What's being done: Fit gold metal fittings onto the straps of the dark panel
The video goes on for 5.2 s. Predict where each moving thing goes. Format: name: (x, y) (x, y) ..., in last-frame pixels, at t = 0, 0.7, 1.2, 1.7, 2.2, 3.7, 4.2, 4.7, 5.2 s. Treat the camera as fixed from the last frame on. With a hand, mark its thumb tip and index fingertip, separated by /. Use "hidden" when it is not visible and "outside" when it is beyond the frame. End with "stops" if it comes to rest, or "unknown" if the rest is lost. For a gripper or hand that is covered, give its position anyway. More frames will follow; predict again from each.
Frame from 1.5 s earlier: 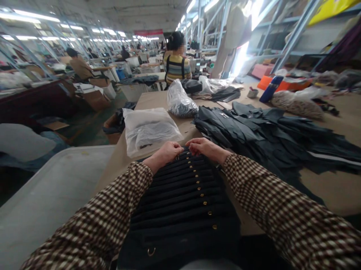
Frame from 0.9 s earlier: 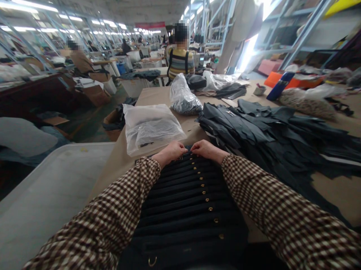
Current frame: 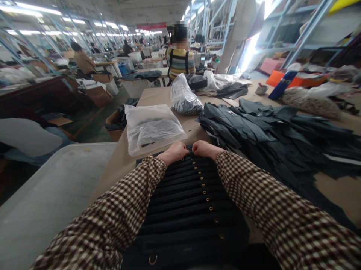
bunch of gold metal fittings: hidden (177, 156) (180, 159) (182, 162) (181, 164) hidden (197, 168) (187, 166) (184, 166)
gold metal fitting: hidden (186, 145) (194, 146) (188, 152) (190, 154) hidden hidden hidden hidden
left hand: (188, 153)/(187, 156) (188, 143)/(188, 139) (191, 147)/(189, 150) (192, 152)/(189, 157) (187, 158)/(186, 161) unknown
right hand: (196, 154)/(193, 155) (185, 146)/(182, 148) (194, 139)/(191, 140) (191, 153)/(186, 153) (195, 156)/(192, 157) unknown

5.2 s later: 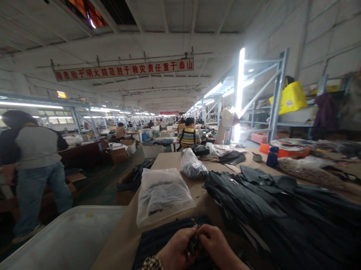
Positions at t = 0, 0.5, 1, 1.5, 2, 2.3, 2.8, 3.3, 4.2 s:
bunch of gold metal fittings: (193, 245) (193, 246) (186, 241) hidden hidden hidden (191, 234) (194, 240) hidden
gold metal fitting: hidden (197, 231) (196, 223) (201, 233) (201, 234) (200, 233) hidden hidden hidden
gold metal fitting: hidden hidden hidden hidden hidden hidden hidden (205, 226) (202, 237)
left hand: (197, 224)/(201, 236) (197, 231)/(197, 233) (197, 231)/(194, 235) (199, 237)/(197, 241) (198, 240)/(197, 243) (196, 234)/(194, 239) (197, 217)/(195, 224) (201, 224)/(199, 229) (202, 241)/(200, 247)
right hand: (200, 235)/(197, 240) (200, 231)/(200, 236) (199, 231)/(199, 230) (207, 236)/(203, 237) (210, 241)/(205, 243) (208, 237)/(205, 239) (191, 241)/(192, 240) (205, 226)/(204, 225) (206, 243)/(202, 239)

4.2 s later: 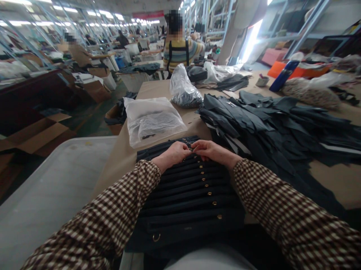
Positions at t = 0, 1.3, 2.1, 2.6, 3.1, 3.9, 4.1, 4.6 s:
gold metal fitting: hidden hidden hidden hidden (205, 146) (197, 157) stops
left hand: (192, 153)/(190, 156) (189, 154)/(188, 158) (193, 144)/(191, 149) unknown
right hand: (195, 153)/(192, 151) (199, 156)/(196, 158) (185, 158)/(188, 155) unknown

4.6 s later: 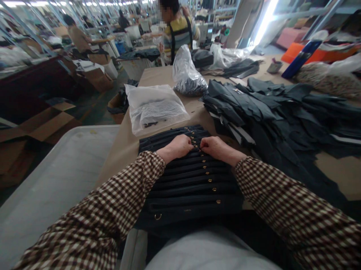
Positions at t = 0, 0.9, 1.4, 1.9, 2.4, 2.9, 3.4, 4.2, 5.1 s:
gold metal fitting: hidden (198, 141) (201, 143) (202, 150) (201, 151) (200, 149) hidden hidden hidden
left hand: (193, 148)/(191, 151) (202, 141)/(199, 145) (202, 144)/(198, 148) (201, 150)/(197, 154) (198, 151)/(196, 155) (195, 146)/(193, 151) (199, 136)/(197, 148) (202, 157)/(197, 162) (197, 157)/(193, 161)
right hand: (205, 148)/(202, 150) (197, 143)/(199, 143) (201, 144)/(200, 145) (205, 152)/(203, 153) (208, 154)/(204, 156) (205, 152)/(203, 154) (191, 149)/(193, 149) (209, 159)/(204, 160) (208, 158)/(206, 161)

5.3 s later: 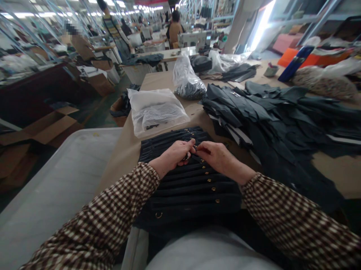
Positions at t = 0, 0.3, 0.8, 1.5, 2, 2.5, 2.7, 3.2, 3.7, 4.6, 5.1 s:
bunch of gold metal fittings: (186, 159) (187, 161) (189, 165) hidden hidden hidden (192, 168) (197, 171) hidden hidden hidden
gold metal fitting: hidden hidden (203, 153) (203, 163) (202, 157) hidden hidden hidden hidden hidden hidden
gold metal fitting: hidden hidden hidden hidden hidden hidden (194, 152) (206, 152) (204, 157) (209, 165) (207, 170)
left hand: (196, 140)/(195, 153) (197, 139)/(197, 153) (202, 155)/(198, 158) (201, 165)/(200, 169) (201, 156)/(197, 164) (192, 136)/(199, 145) (190, 134)/(198, 144) (209, 152)/(207, 163) (207, 161)/(203, 165) (209, 168)/(207, 169) (204, 170)/(202, 176)
right hand: (198, 153)/(197, 154) (190, 160)/(190, 158) (203, 150)/(204, 154) (210, 166)/(205, 168) (205, 160)/(203, 162) (191, 158)/(191, 154) (192, 159)/(194, 159) (205, 155)/(202, 148) (208, 158)/(204, 154) (208, 161)/(210, 160) (213, 171)/(208, 173)

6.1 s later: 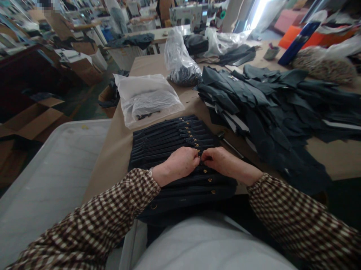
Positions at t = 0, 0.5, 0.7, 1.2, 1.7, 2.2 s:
bunch of gold metal fittings: hidden hidden hidden (184, 165) (190, 171) hidden
gold metal fitting: hidden hidden hidden hidden (203, 154) (205, 168)
left hand: (198, 158)/(196, 164) (196, 158)/(193, 162) (199, 152)/(194, 158) (194, 130)/(201, 147) (205, 153)/(202, 162) (202, 168)/(200, 175)
right hand: (207, 161)/(202, 163) (208, 160)/(204, 163) (205, 156)/(202, 159) (183, 167)/(181, 159) (202, 157)/(204, 158) (211, 169)/(205, 170)

